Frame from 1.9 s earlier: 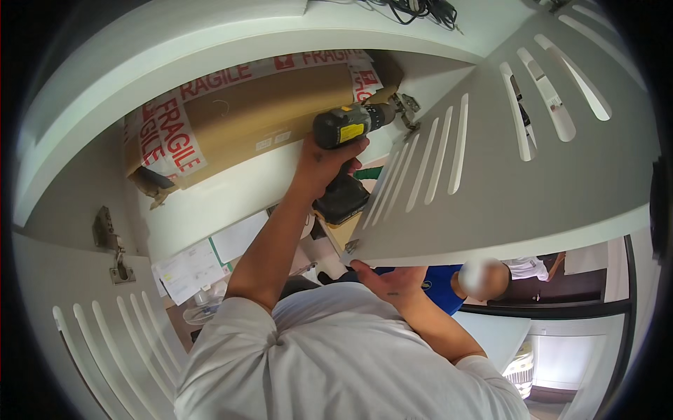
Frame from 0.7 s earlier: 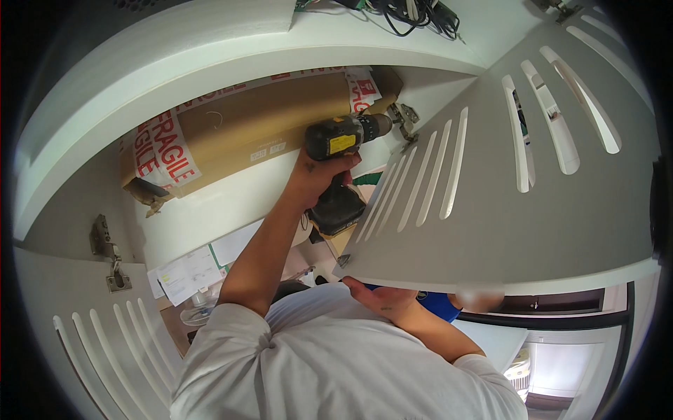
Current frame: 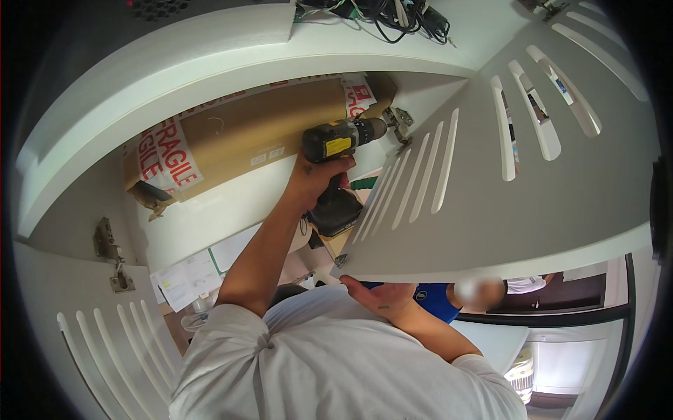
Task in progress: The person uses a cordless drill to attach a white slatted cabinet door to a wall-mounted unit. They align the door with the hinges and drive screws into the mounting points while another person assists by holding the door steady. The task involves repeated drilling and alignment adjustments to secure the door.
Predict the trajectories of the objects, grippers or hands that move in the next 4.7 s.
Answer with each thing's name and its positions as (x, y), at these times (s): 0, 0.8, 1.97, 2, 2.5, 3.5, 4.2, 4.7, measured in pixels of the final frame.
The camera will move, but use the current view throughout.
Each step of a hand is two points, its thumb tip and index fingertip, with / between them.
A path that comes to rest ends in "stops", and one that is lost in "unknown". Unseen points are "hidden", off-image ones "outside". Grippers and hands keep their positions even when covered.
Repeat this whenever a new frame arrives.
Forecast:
black and yellow cordless drill: (332, 166) hidden (294, 261) (292, 265) (286, 297) (273, 300) (289, 299) (288, 297)
white slatted cabinet door: (484, 171) (394, 83) (524, 99) (527, 100) (439, 84) (410, 42) (422, 58) (462, 80)
left hand: (352, 164)/(349, 154) (291, 187)/(292, 174) (299, 275)/(301, 258) (297, 279)/(300, 262) (303, 296)/(299, 286) (300, 289)/(294, 284) (310, 292)/(305, 286) (301, 299)/(296, 291)
right hand: (344, 279)/(369, 252) (308, 264)/(366, 216) (432, 283)/(468, 254) (430, 286)/(465, 256) (343, 244)/(398, 209) (354, 237)/(355, 216) (332, 171)/(369, 151) (383, 225)/(402, 230)

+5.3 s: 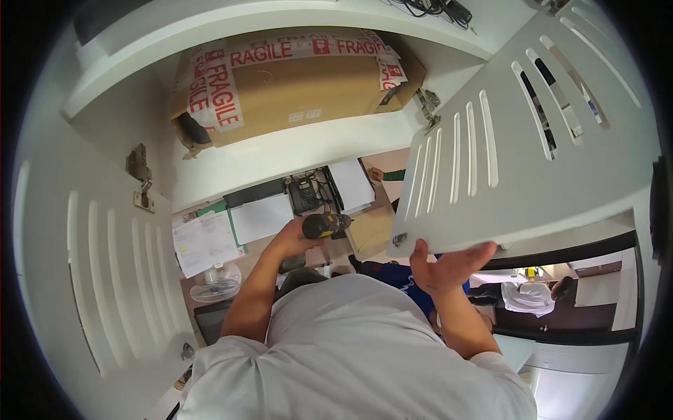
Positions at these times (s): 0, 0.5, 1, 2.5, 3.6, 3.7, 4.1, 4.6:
black and yellow cordless drill: (319, 230) (346, 176) (369, 138) (365, 131) (336, 164) (320, 180) (302, 215) (325, 212)
white slatted cabinet door: (515, 147) (530, 161) (539, 160) (538, 163) (533, 158) (525, 153) (465, 64) (511, 143)
left hand: (328, 241)/(324, 230) (365, 176)/(362, 168) (388, 127)/(382, 122) (383, 114)/(381, 114) (355, 156)/(351, 149) (342, 188)/(337, 175) (316, 227)/(313, 213) (340, 227)/(335, 214)
right hand: (422, 245)/(488, 237) (457, 253)/(521, 248) (459, 253)/(520, 248) (463, 255)/(524, 253) (449, 248)/(506, 243) (442, 245)/(497, 240) (400, 226)/(448, 225) (397, 242)/(436, 208)

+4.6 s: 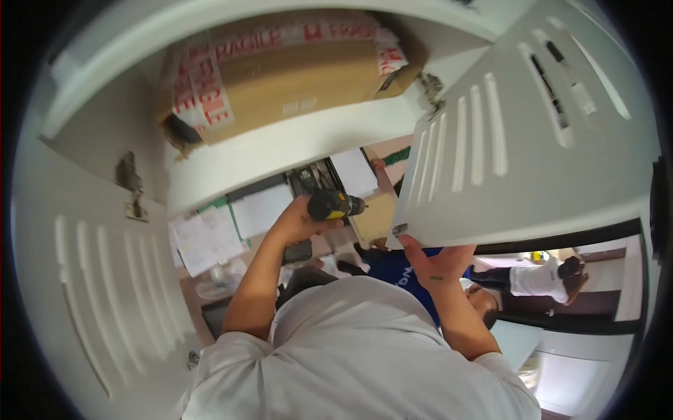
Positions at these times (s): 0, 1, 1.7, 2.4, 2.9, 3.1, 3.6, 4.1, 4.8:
black and yellow cordless drill: (325, 210) (283, 228) (295, 231) (281, 236) (278, 241) (278, 241) (276, 239) (268, 244) (280, 239)
white slatted cabinet door: (520, 136) (528, 141) (551, 149) (357, 10) (358, 1) outside outside outside (419, 25)
left hand: (341, 225)/(334, 212) (294, 230)/(287, 224) (308, 236)/(302, 229) (299, 237)/(291, 232) (294, 248)/(287, 240) stops
right hand: (402, 242)/(443, 207) (403, 275)/(427, 238) (417, 209)/(398, 203) (394, 175)/(371, 171) (360, 154)/(353, 156) (350, 140)/(348, 154) (346, 131)/(344, 154) (346, 142)/(343, 157) (443, 98)/(450, 88)

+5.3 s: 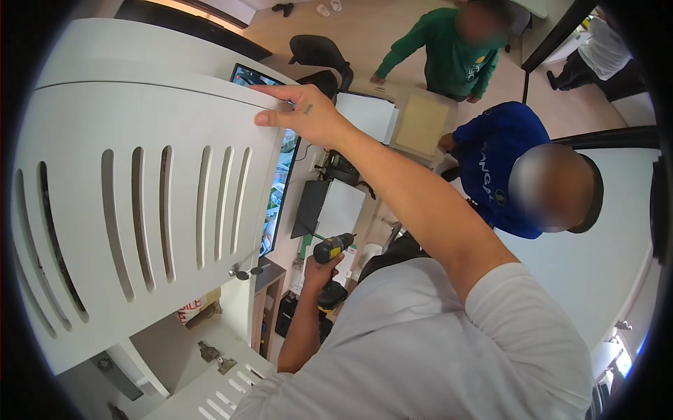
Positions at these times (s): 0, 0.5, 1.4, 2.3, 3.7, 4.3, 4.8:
black and yellow cordless drill: (330, 262) (349, 289) (334, 268) (322, 264) (307, 272) (251, 245) (278, 278)
white slatted cabinet door: (105, 226) (123, 215) (165, 196) (141, 234) (128, 217) (196, 88) (99, 232)
left hand: (343, 257)/(336, 256) (348, 250)/(344, 245) (350, 261)/(346, 260) (336, 271)/(323, 253) (318, 276)/(306, 261) (242, 233)/(244, 222) (205, 243)/(212, 225)
right hand: (255, 124)/(251, 94) (250, 319)/(240, 318) (304, 307)/(290, 291) (378, 335)/(360, 314) (345, 292)/(340, 276) (346, 282)/(344, 269) (296, 302)/(263, 256)

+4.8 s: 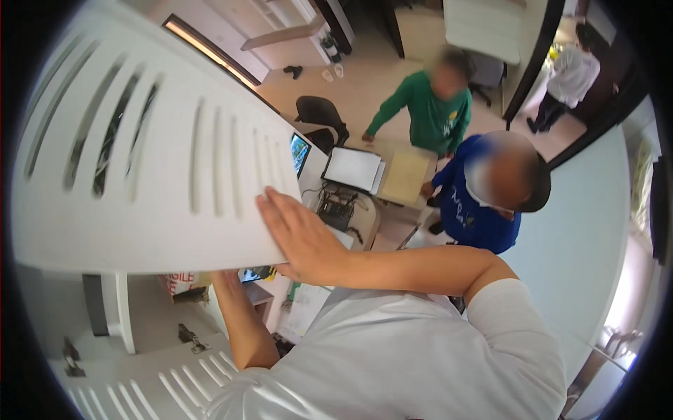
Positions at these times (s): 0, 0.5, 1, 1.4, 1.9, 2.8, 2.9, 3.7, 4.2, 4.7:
black and yellow cordless drill: (267, 273) (264, 278) (260, 284) (214, 286) (210, 286) (240, 198) (245, 192) stops
white slatted cabinet door: (158, 152) (188, 142) (139, 167) (141, 205) (162, 195) (193, 142) (198, 138) (203, 130) (202, 136) (207, 129)
left hand: (211, 228)/(220, 218) (206, 241)/(212, 234) (214, 249)/(217, 240) (210, 270)/(204, 263) (207, 276)/(199, 267) (237, 183)/(238, 177) (243, 177)/(242, 171) stops
right hand: (279, 262)/(264, 197) (278, 272)/(263, 197) (272, 278)/(256, 203) (332, 308)/(296, 286) (306, 289)/(269, 269) (333, 294)/(307, 264) (333, 295)/(311, 264) (336, 292)/(308, 265) (325, 288)/(312, 267) (331, 290)/(312, 267)

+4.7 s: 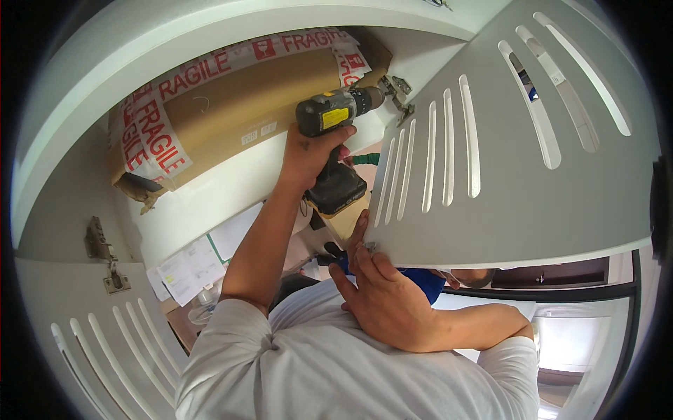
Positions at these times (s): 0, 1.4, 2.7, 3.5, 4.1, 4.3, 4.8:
black and yellow cordless drill: (331, 142) (329, 138) (345, 164) (347, 166) (351, 165) (351, 166) (348, 171)
white slatted cabinet door: (505, 142) (517, 153) (519, 138) stops
left hand: (353, 130)/(345, 124) (346, 130)/(343, 119) (362, 151)/(358, 148) (353, 123)/(355, 122) (356, 123)/(358, 125) (357, 124)/(359, 127) (352, 127)/(354, 133)
right hand: (353, 299)/(345, 267) (359, 306)/(357, 269) (394, 163)/(417, 140) (342, 188)/(350, 164) (344, 184)/(350, 166) stops

